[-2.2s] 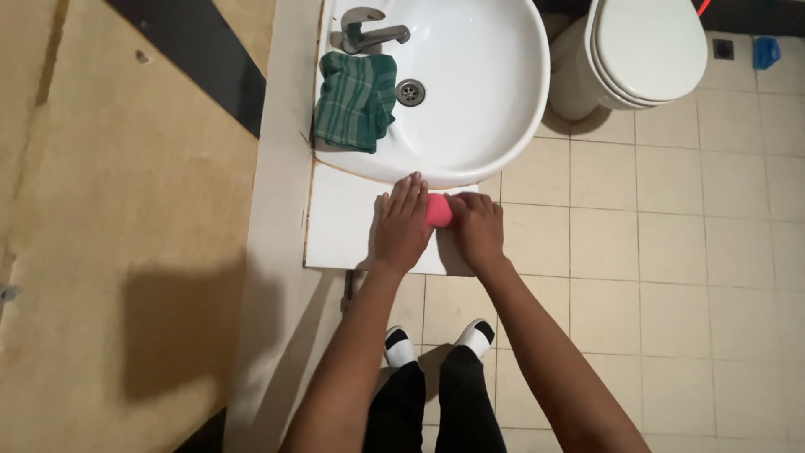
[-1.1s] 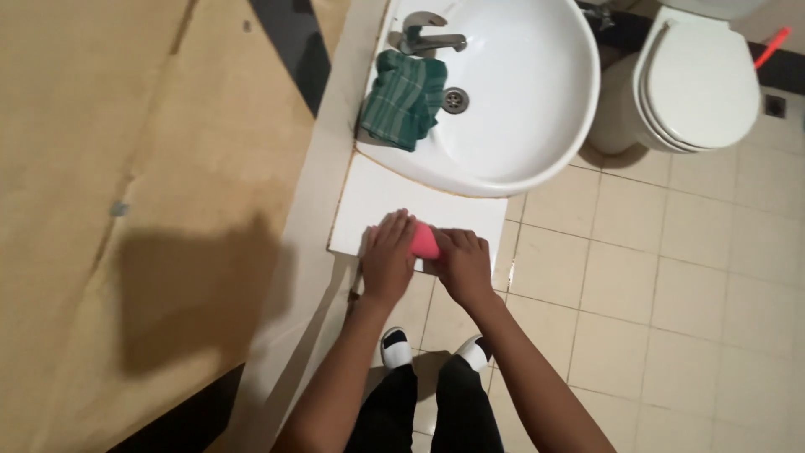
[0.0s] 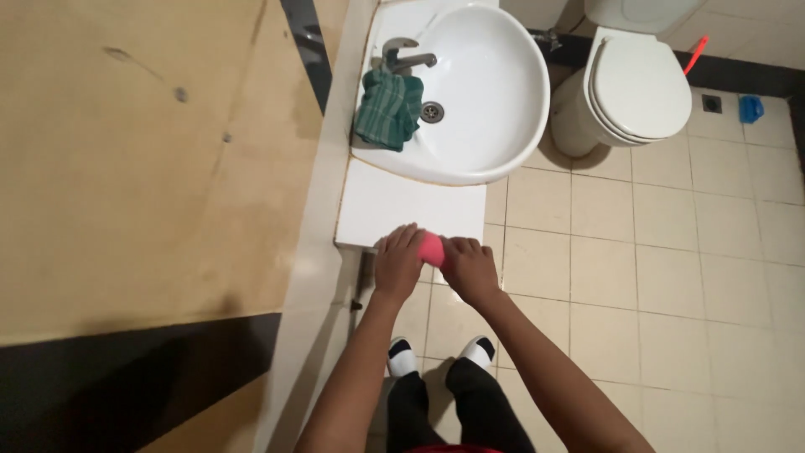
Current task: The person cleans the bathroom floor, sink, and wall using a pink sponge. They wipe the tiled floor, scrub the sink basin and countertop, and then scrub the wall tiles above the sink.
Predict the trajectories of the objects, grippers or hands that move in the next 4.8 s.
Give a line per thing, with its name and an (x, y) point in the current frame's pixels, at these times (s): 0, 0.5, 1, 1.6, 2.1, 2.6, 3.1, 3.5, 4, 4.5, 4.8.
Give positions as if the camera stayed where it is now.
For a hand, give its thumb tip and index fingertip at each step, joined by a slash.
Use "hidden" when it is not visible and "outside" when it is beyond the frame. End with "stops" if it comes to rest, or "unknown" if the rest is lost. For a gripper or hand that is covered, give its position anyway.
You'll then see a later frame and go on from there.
pink and green sponge: (430, 249) (412, 228) (421, 244) hidden outside outside outside (130, 209) hidden outside outside
left hand: (418, 255)/(422, 229) (399, 243)/(394, 211) (427, 276)/(386, 227) unknown
right hand: (447, 264)/(444, 233) (436, 240)/(422, 207) (451, 239)/(423, 213) unknown

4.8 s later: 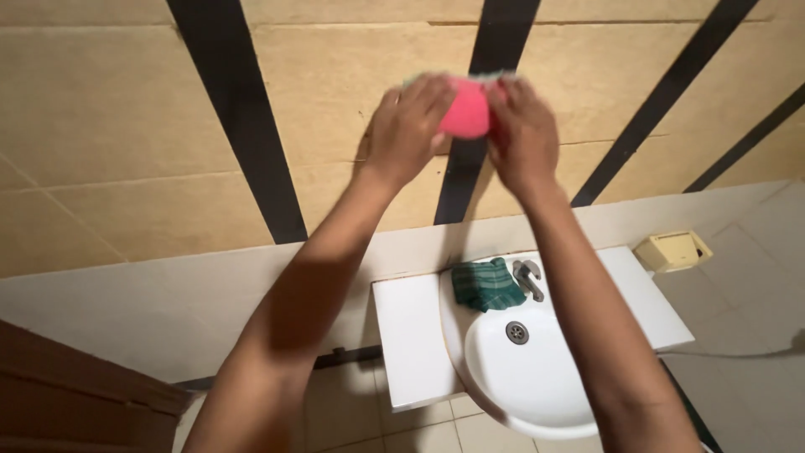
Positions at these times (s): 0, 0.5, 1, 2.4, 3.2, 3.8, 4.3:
pink and green sponge: (467, 107) (473, 128) (448, 220) (414, 201) (391, 253) (385, 258) (414, 226)
left hand: (442, 140)/(453, 95) (447, 157)/(459, 113) (429, 223)/(441, 205) (398, 222)/(392, 194) (368, 272)/(372, 246) (365, 272)/(367, 252) (396, 246)/(399, 211)
right hand: (490, 139)/(486, 87) (489, 158)/(481, 114) (461, 235)/(459, 206) (430, 219)/(421, 186) (407, 267)/(400, 238) (399, 278)/(394, 249) (433, 243)/(424, 214)

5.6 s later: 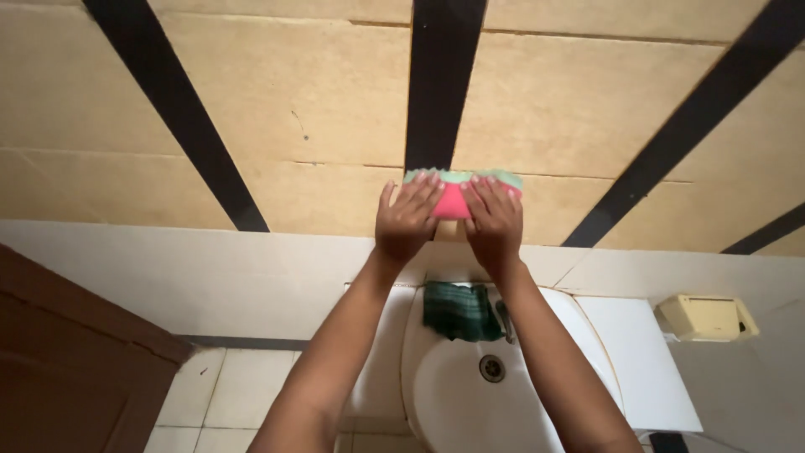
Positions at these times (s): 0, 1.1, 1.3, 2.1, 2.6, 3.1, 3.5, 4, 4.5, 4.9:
pink and green sponge: (459, 195) (502, 91) (502, 126) (567, 69) (531, 155) (523, 99) (510, 128) (402, 199) (241, 232) (113, 298)
left hand: (438, 209)/(443, 183) (463, 121)/(477, 67) (460, 158)/(477, 109) (503, 103)/(538, 38) (484, 174)/(510, 138) (469, 132)/(498, 76) (455, 157)/(476, 109) (358, 231)/(367, 191) (205, 276)/(186, 230) (76, 347)/(37, 306)
right hand: (471, 209)/(466, 185) (518, 128)/(522, 73) (513, 160)/(516, 111) (592, 120)/(608, 47) (546, 187)/(549, 143) (553, 139)/(559, 81) (522, 165)/(529, 111) (427, 226)/(418, 188) (294, 253)/(264, 209) (189, 308)/(138, 271)

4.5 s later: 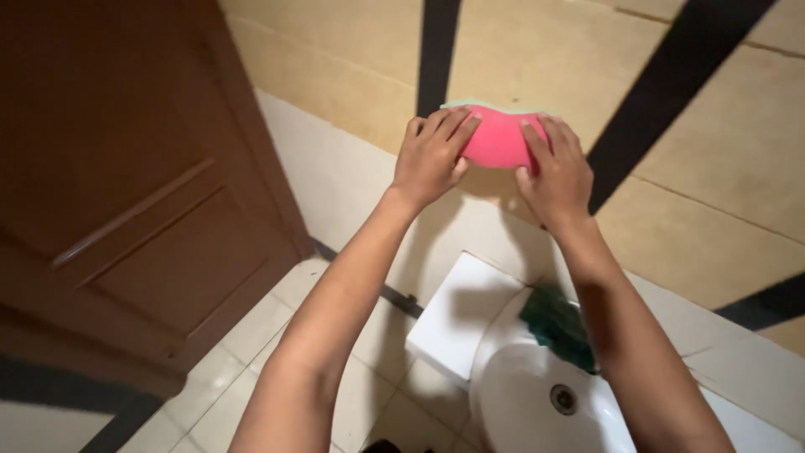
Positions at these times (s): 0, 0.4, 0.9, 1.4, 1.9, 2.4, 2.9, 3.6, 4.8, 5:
pink and green sponge: (501, 136) (413, 145) (402, 159) (482, 169) (596, 191) (741, 187) (696, 228) (720, 186) outside outside
left hand: (460, 159)/(474, 118) (379, 167)/(385, 128) (367, 181)/(372, 143) (440, 191)/(453, 152) (544, 208)/(567, 168) (661, 201)/(714, 156) (637, 232)/(676, 198) (657, 191)/(693, 150) outside outside
right hand: (522, 169)/(525, 125) (441, 176)/(435, 133) (429, 188)/(422, 145) (505, 200)/(504, 158) (616, 226)/(628, 181) (766, 233)/(798, 178) (717, 270)/(740, 224) (727, 229)/(750, 179) outside outside

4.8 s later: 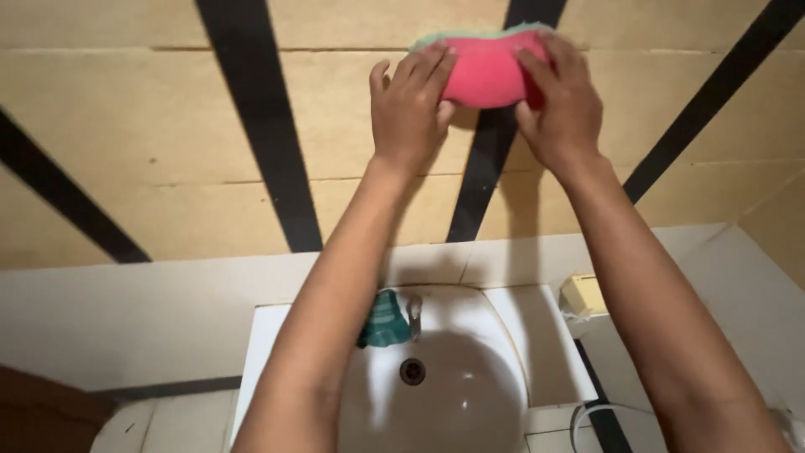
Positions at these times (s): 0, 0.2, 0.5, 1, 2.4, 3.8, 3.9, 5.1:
pink and green sponge: (487, 70) (494, 103) (494, 150) (472, 167) (414, 230) (522, 217) (520, 222) (518, 207)
left hand: (445, 102)/(454, 52) (453, 122)/(462, 82) (460, 167)/(469, 135) (435, 189)/(444, 149) (382, 245)/(386, 220) (482, 228)/(500, 201) (479, 232)/(498, 206) (474, 217)/(491, 197)
right hand: (524, 102)/(522, 51) (518, 141)/(517, 91) (516, 181)/(516, 141) (501, 195)/(498, 151) (440, 237)/(426, 218) (547, 245)/(542, 206) (544, 249)/(537, 212) (541, 236)/(537, 201)

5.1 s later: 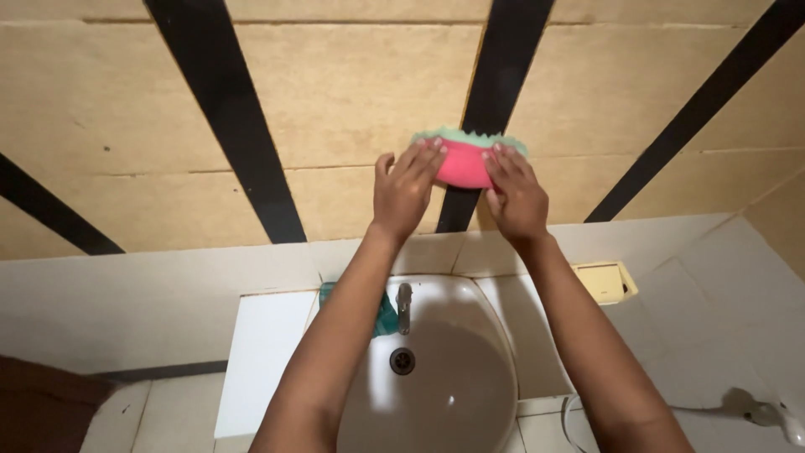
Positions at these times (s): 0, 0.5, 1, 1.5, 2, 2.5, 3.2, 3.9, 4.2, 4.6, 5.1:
pink and green sponge: (468, 160) (453, 177) (390, 88) (392, 169) (394, 207) (470, 122) (478, 195) (439, 254) (418, 188) (391, 115) (382, 163)
left hand: (429, 171)/(442, 150) (417, 189)/(429, 169) (353, 113)/(353, 70) (365, 194)/(361, 165) (371, 227)/(367, 198) (428, 159)/(435, 110) (447, 205)/(459, 181) (408, 271)/(417, 239) (386, 213)/(383, 174) (351, 151)/(350, 96) (350, 192)/(349, 158)
right hand: (490, 188)/(484, 153) (479, 200)/(473, 167) (422, 122)/(411, 69) (415, 192)/(401, 158) (419, 224)/(403, 193) (493, 158)/(489, 110) (498, 212)/(492, 186) (467, 272)/(461, 239) (454, 213)/(445, 171) (437, 145)/(418, 92) (410, 188)/(392, 149)

